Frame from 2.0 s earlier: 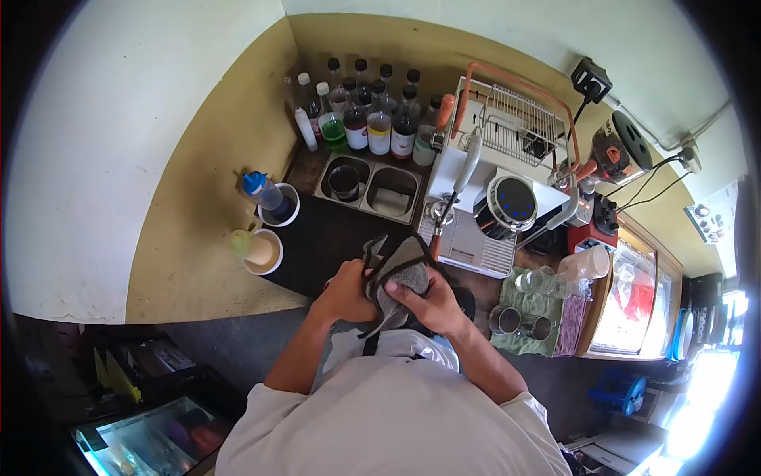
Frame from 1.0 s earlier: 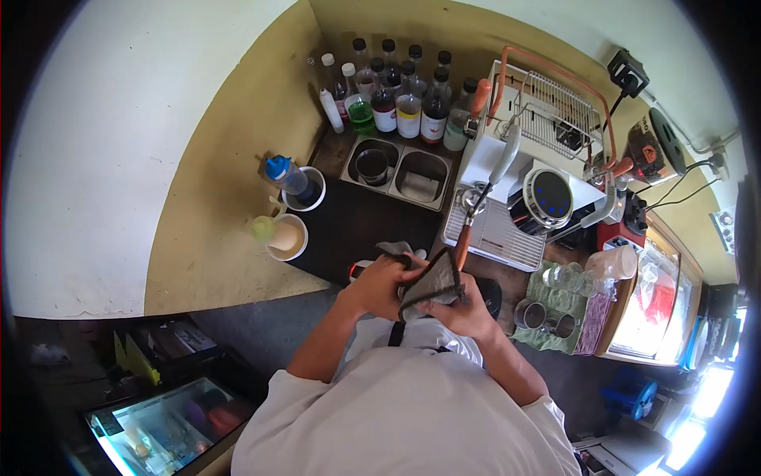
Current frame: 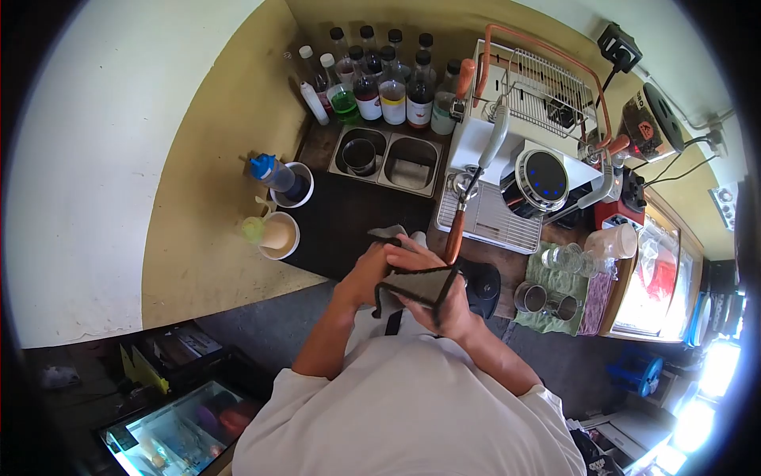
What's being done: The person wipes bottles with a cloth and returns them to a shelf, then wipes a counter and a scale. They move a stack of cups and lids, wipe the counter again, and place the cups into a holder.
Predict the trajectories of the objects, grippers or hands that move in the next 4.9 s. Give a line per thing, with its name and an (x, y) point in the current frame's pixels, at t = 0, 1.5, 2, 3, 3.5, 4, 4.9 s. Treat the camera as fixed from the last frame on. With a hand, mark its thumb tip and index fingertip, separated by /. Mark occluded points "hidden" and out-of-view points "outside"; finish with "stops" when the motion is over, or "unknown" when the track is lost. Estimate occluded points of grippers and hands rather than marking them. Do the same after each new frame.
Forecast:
grey cloth with black trim: (419, 283) (418, 273) (427, 281) (445, 264) (436, 276) (447, 273) (460, 264)
syrup bottle with yellow-and-white label: hidden hidden hidden (369, 245) outside (486, 10) (446, 61)
left hand: (409, 296)/(414, 265) (403, 308)/(416, 265) (401, 318)/(417, 279) (397, 249)/(387, 251) outside outside (453, 54)/(454, 49)
right hand: (399, 296)/(392, 266) (405, 288)/(390, 267) (418, 300)/(391, 277) (479, 236)/(447, 222) (448, 265)/(424, 261) (450, 268)/(427, 263) (459, 266)/(437, 257)

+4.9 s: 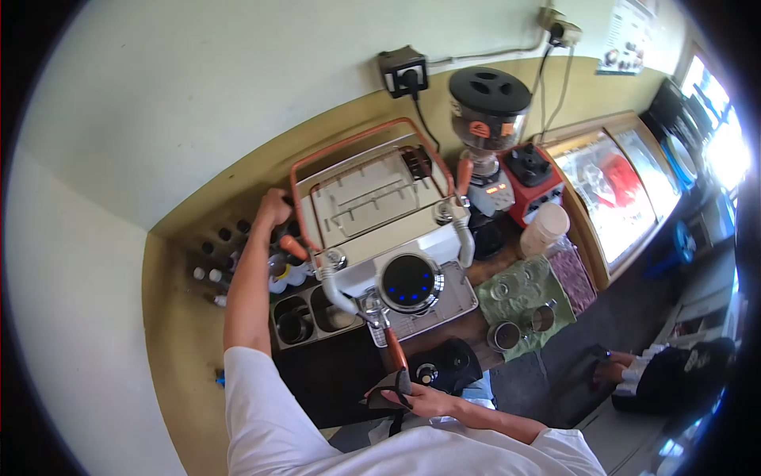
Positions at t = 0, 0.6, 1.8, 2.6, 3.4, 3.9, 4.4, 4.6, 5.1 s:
grey cloth with black trim: (389, 390) (401, 388) (337, 399) (363, 395) (378, 399) (361, 413) (373, 380) (301, 391) (321, 395)
syrup bottle with teal-and-white label: (265, 223) (265, 223) (265, 223) (265, 223) (268, 214) (85, 216) (250, 394) (264, 417) (281, 410)
left hand: (291, 207)/(291, 199) (270, 192)/(263, 176) (311, 404)/(306, 397) (363, 413)/(355, 395) (273, 210)/(259, 203) unknown
right hand: (384, 395)/(370, 394) (394, 394)/(378, 388) (352, 388)/(362, 381) (329, 412)/(343, 397) (359, 407)/(370, 402) (341, 416)/(342, 409) (352, 413)/(337, 390) (317, 439)/(297, 382) (325, 434)/(313, 388)

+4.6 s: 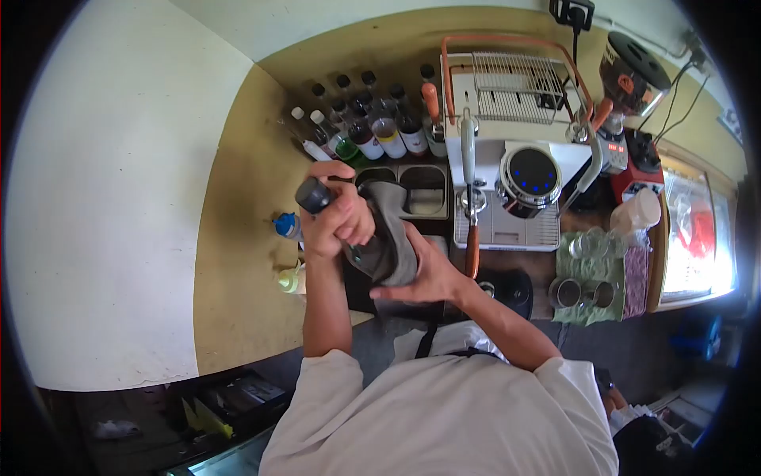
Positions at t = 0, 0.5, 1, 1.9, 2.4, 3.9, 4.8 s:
grey cloth with black trim: (388, 238) (397, 257) (419, 268) (411, 315) (416, 284) (422, 295) (435, 298)
syrup bottle with teal-and-white label: (354, 236) (361, 248) (359, 240) (361, 272) (352, 281) (385, 329) (392, 323)
left hand: (341, 202)/(346, 168) (347, 223)/(345, 226) (355, 222)/(353, 210) (363, 259)/(359, 243) (373, 272)/(348, 257) (396, 341)/(389, 311) (403, 337)/(397, 307)
right hand: (379, 299)/(385, 229) (382, 302)/(390, 247) (392, 308)/(403, 272) (393, 328)/(399, 294) (387, 310)/(390, 279) (404, 312)/(402, 275) (438, 339)/(422, 292)

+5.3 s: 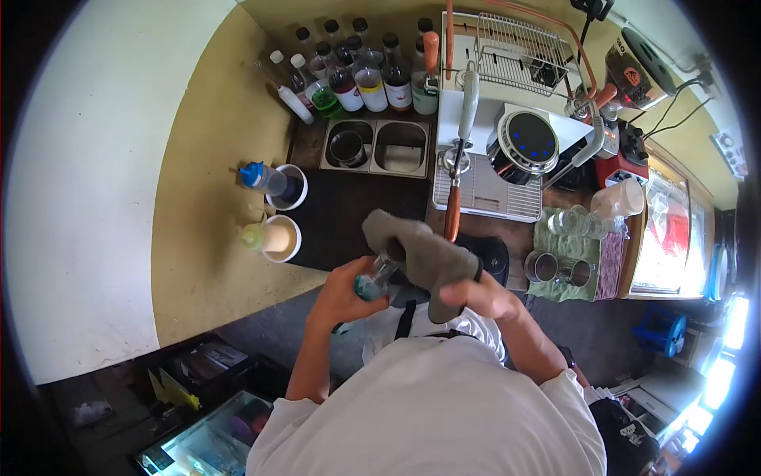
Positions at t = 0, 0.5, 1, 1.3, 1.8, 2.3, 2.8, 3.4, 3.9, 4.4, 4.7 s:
grey cloth with black trim: (426, 258) (471, 282) (479, 305) (480, 312) (460, 315) (469, 326) (472, 336) (473, 320) (481, 311) (484, 300) (463, 283)
syrup bottle with teal-and-white label: (371, 286) (401, 299) (432, 339) (437, 349) (405, 347) (415, 344) (419, 345) (427, 340) (430, 325) (419, 309) (400, 306)
left hand: (387, 299)/(377, 265) (418, 317)/(407, 281) (448, 349)/(435, 313) (455, 360)/(444, 324) (432, 347)/(427, 321) (434, 357)/(438, 328) (436, 360)/(441, 332) (443, 352)/(447, 323) (448, 340)/(453, 310) (446, 318)/(454, 293) (432, 305)/(438, 282)
right hand: (438, 288)/(421, 257) (474, 328)/(457, 297) (481, 327)/(467, 294) (469, 331)/(460, 313) (462, 314)/(459, 302) (467, 335)/(460, 317) (466, 343)/(463, 327) (470, 329)/(466, 312) (478, 312)/(478, 299) (486, 301)/(481, 287) (478, 271)/(475, 268)

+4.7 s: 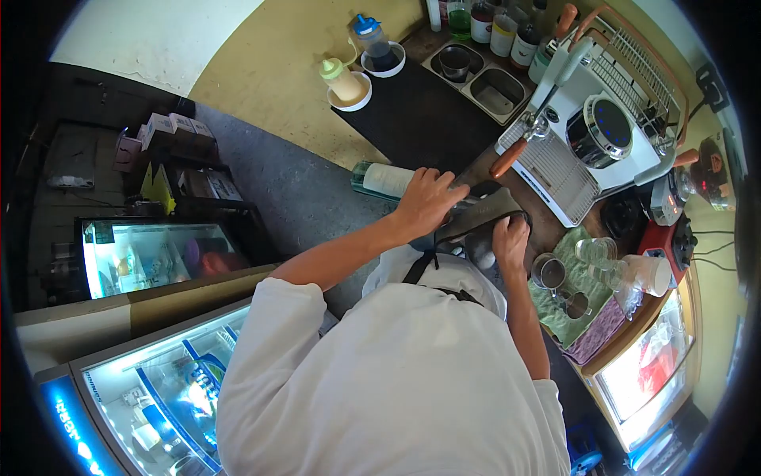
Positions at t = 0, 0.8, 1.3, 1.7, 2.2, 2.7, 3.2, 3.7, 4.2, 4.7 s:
grey cloth with black trim: (482, 218) (513, 164) (517, 133) (484, 133) (492, 168) (492, 165) (498, 162) (495, 158) (493, 147) (559, 150)
syrup bottle with teal-and-white label: (416, 190) (445, 124) (431, 72) outside outside (547, 1) (546, 6) outside stops
syrup bottle with green-and-white label: outside outside outside outside outside outside outside outside hidden (482, 2)
left hand: (444, 210)/(464, 190) (463, 149)/(477, 110) (440, 93)/(449, 62) outside outside (561, 4)/outside (548, 9)/outside outside unknown
right hand: (502, 215)/(499, 214) (513, 153)/(510, 135) (559, 148)/(530, 113) (523, 125)/(496, 107) (527, 172)/(504, 149) (527, 178)/(505, 155) (535, 174)/(512, 152) (534, 169)/(510, 149) (537, 156)/(508, 132) (536, 166)/(527, 136)

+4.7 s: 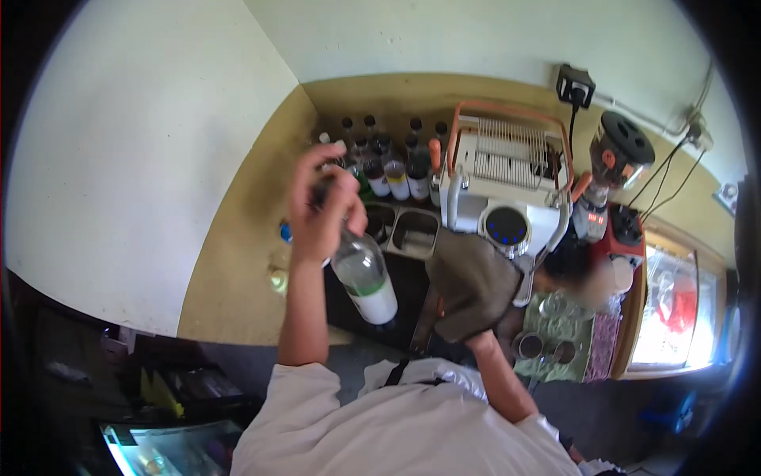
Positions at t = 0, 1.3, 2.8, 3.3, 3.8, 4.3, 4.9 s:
grey cloth with black trim: (472, 283) (444, 344) (453, 347) (430, 337) (453, 362) (446, 354) (457, 349)
syrup bottle with green-and-white label: (360, 267) (418, 346) (424, 341) (398, 332) (407, 345) (414, 349) (423, 343)
left hand: (349, 180)/(335, 147) (407, 326)/(400, 335) (403, 326)/(399, 330) (365, 299)/(369, 310) (367, 297)/(370, 311) (392, 334)/(389, 337) (433, 319)/(425, 328)
right hand: (458, 312)/(445, 285) (433, 362)/(438, 324) (450, 372)/(441, 327) (428, 353)/(430, 322) (444, 375)/(435, 339) (442, 373)/(431, 336) (447, 371)/(443, 321)

